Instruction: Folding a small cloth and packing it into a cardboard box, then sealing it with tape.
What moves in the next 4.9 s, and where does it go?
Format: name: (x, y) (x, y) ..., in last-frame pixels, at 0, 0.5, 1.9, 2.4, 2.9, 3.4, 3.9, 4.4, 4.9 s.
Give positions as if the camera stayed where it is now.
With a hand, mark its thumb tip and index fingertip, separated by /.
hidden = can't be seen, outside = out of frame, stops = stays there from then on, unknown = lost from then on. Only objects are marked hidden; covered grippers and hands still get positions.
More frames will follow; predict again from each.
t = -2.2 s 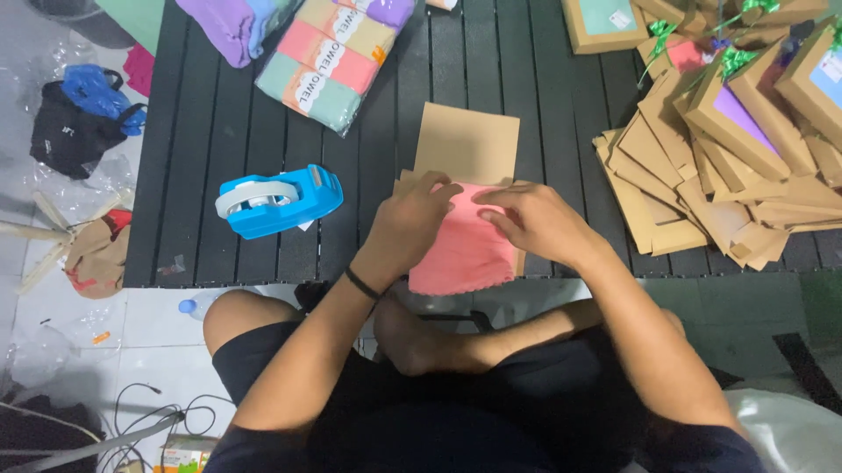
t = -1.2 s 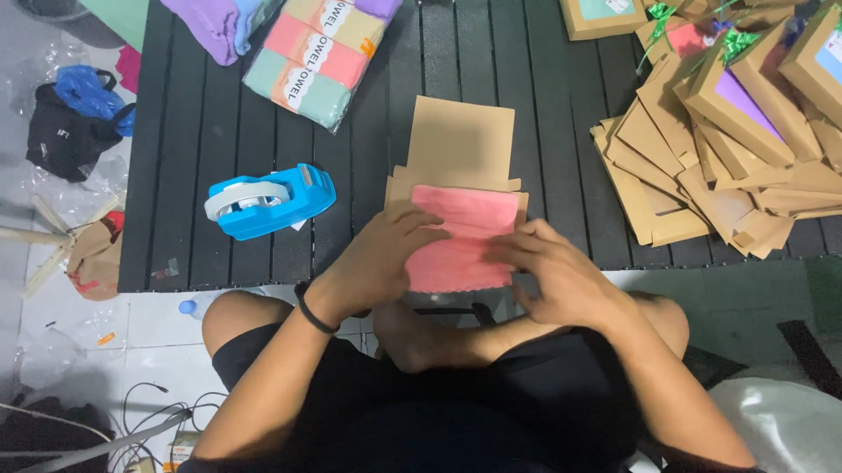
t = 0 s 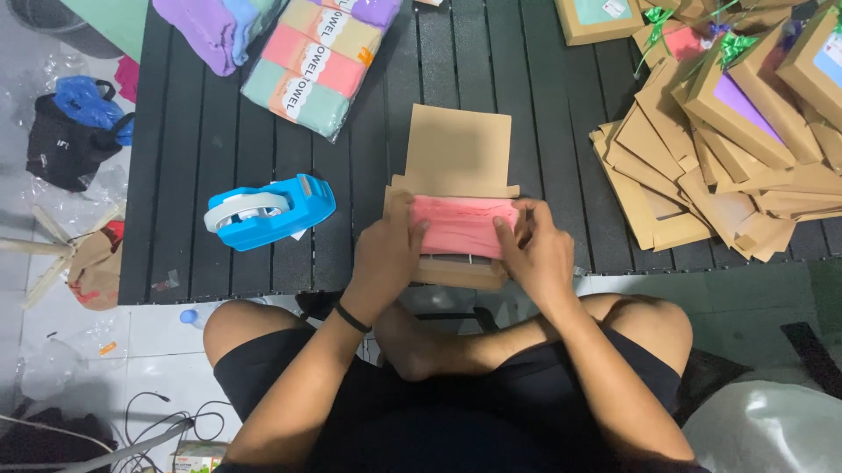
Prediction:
left hand: (422, 218)/(408, 201) (428, 238)/(415, 197) (503, 246)/(509, 204) (502, 243)/(506, 202) (497, 243)/(492, 203) (494, 246)/(502, 231) (505, 252)/(512, 232) stops
right hand: (502, 221)/(516, 211) (498, 241)/(524, 210) (515, 247)/(526, 222) (508, 253)/(520, 226) (501, 248)/(501, 232) (502, 291)/(503, 244) (507, 276)/(520, 272) (507, 274)/(508, 272) (506, 272)/(514, 259)

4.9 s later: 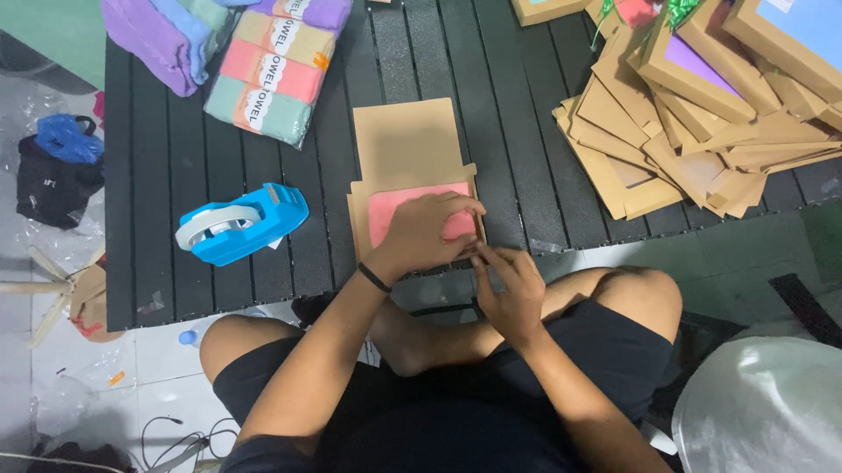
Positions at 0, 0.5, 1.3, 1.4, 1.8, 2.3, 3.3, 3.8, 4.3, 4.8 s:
small pink towel: (420, 218) (426, 218) (417, 222) (415, 219) (413, 224) (413, 226) (388, 231) stops
left hand: (472, 240)/(481, 217) (472, 251)/(477, 219) (477, 251)/(471, 220) (476, 252)/(469, 217) (458, 229)/(464, 199) (462, 231)/(459, 188) (369, 277)/(366, 252) (385, 271)/(367, 253) (386, 272)/(375, 258) (372, 263)/(369, 254)
right hand: (475, 256)/(481, 242) (483, 252)/(485, 242) (480, 251)/(480, 244) (480, 250)/(481, 245) (477, 243)/(477, 239) (474, 241)/(465, 231) (475, 249)/(450, 244) (475, 245)/(451, 250) (479, 247)/(454, 252) (465, 240)/(458, 233)

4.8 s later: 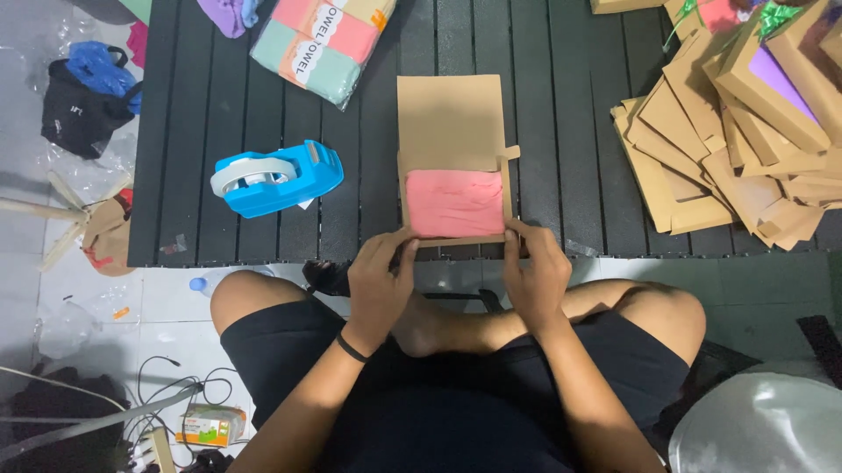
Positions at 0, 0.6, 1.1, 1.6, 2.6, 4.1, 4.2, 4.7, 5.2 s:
small pink towel: (455, 204) (455, 204) (455, 204) (455, 204) (455, 204) (472, 215) stops
brown cardboard box: (454, 176) (452, 181) (457, 182) (458, 181) (460, 202) (468, 208) stops
left hand: (417, 240)/(414, 229) (426, 234)/(423, 233) (408, 214)/(405, 199) (405, 171)/(411, 153) (397, 180)/(410, 165) (431, 194)/(418, 166) (431, 193)/(417, 165) (433, 191)/(418, 165) (432, 203)/(419, 167)
right hand: (512, 229)/(506, 221) (497, 236)/(501, 237) (503, 236)/(509, 231) (501, 227)/(502, 222) (506, 226)/(506, 221) (523, 190)/(529, 165) (522, 187)/(527, 163) (521, 186)/(518, 149) (531, 183)/(517, 159)

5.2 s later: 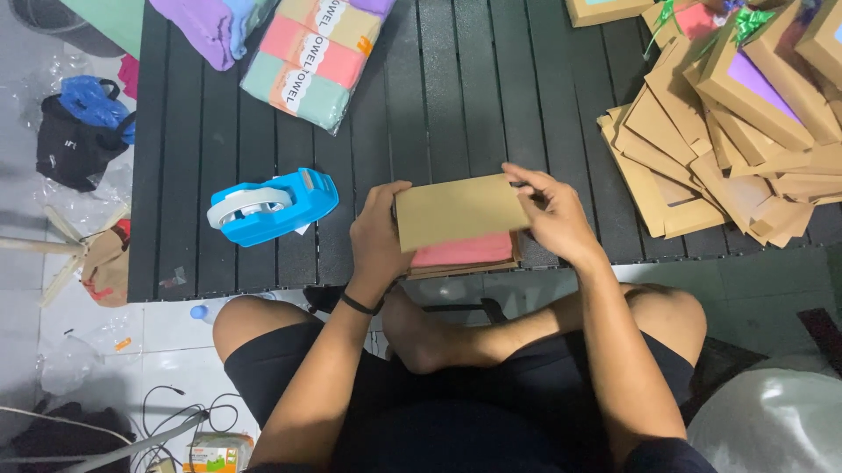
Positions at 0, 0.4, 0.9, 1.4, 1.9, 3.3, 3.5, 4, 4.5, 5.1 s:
brown cardboard box: (460, 225) (460, 227) (465, 223) (471, 230) (464, 232) (460, 246) (461, 247) (457, 233) stops
left hand: (424, 221)/(409, 187) (405, 205)/(411, 191) (408, 198)/(408, 189) (417, 214)/(422, 200) (427, 209)/(406, 211) (430, 229)/(432, 221) (436, 238)/(436, 225) (458, 239)/(448, 205) (496, 261)/(502, 233) (501, 272)/(512, 246)
right hand: (519, 196)/(504, 174) (509, 200)/(509, 177) (503, 190)/(501, 176) (516, 184)/(512, 168) (514, 201)/(515, 189) (499, 211)/(491, 179) (502, 213)/(489, 183) (508, 223)/(503, 199) (527, 247)/(525, 216) (523, 253)/(525, 229)

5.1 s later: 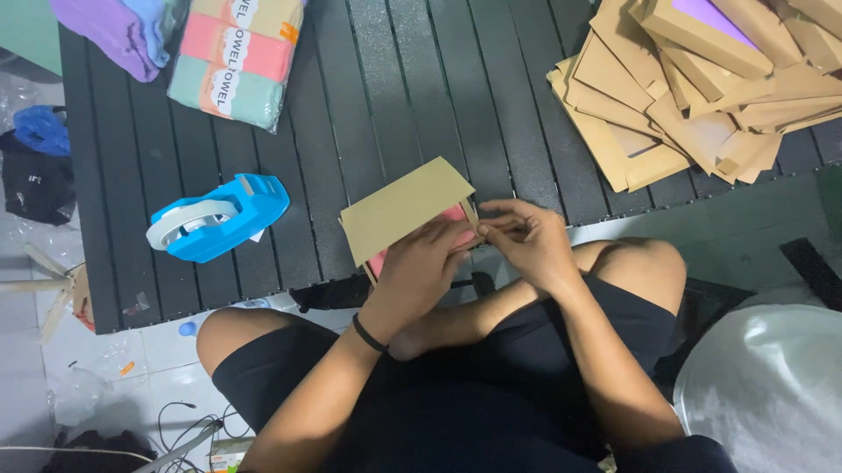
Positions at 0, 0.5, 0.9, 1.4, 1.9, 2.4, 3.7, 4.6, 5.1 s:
brown cardboard box: (413, 223) (413, 222) (411, 217) (412, 212) (411, 210) (409, 206) (408, 199) stops
left hand: (461, 254)/(470, 225) (462, 248)/(475, 227) (468, 241)/(471, 225) (460, 262)/(445, 254) (386, 268)/(362, 260) (387, 262)/(364, 243) (362, 245)/(337, 215) (372, 246)/(344, 179) (367, 237)/(371, 217)
right hand: (481, 232)/(481, 206) (477, 235)/(481, 221) (480, 231)/(480, 221) (471, 230)/(479, 226) (470, 234)/(477, 226) (468, 234)/(475, 225) (467, 228)/(476, 217) (464, 234)/(460, 170) (467, 234)/(461, 176)

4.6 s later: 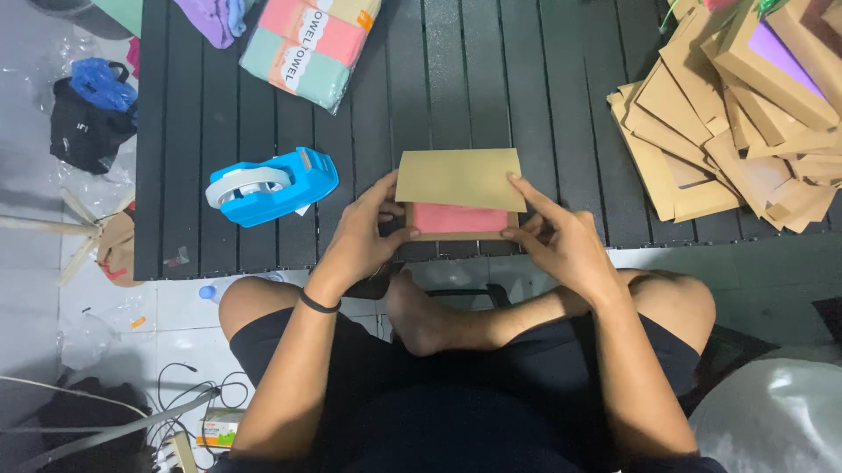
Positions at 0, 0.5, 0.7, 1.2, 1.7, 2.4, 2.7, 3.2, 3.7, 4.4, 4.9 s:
left hand: (418, 237)/(401, 168) (415, 227)/(421, 208) (417, 231)/(406, 198) (420, 236)/(414, 210) (419, 237)/(418, 219) (428, 232)/(424, 223) (427, 230)/(427, 215) (430, 221)/(425, 217) (439, 219)/(429, 208) (434, 215)/(437, 199) (460, 217)/(455, 177)
right hand: (511, 238)/(517, 175) (514, 238)/(517, 180) (516, 239)/(518, 186) (515, 236)/(513, 195) (517, 220)/(510, 204) (500, 232)/(501, 218) (511, 221)/(506, 212) (515, 221)/(521, 199) (521, 196)/(527, 193) (518, 186)/(514, 158) (502, 189)/(511, 167)

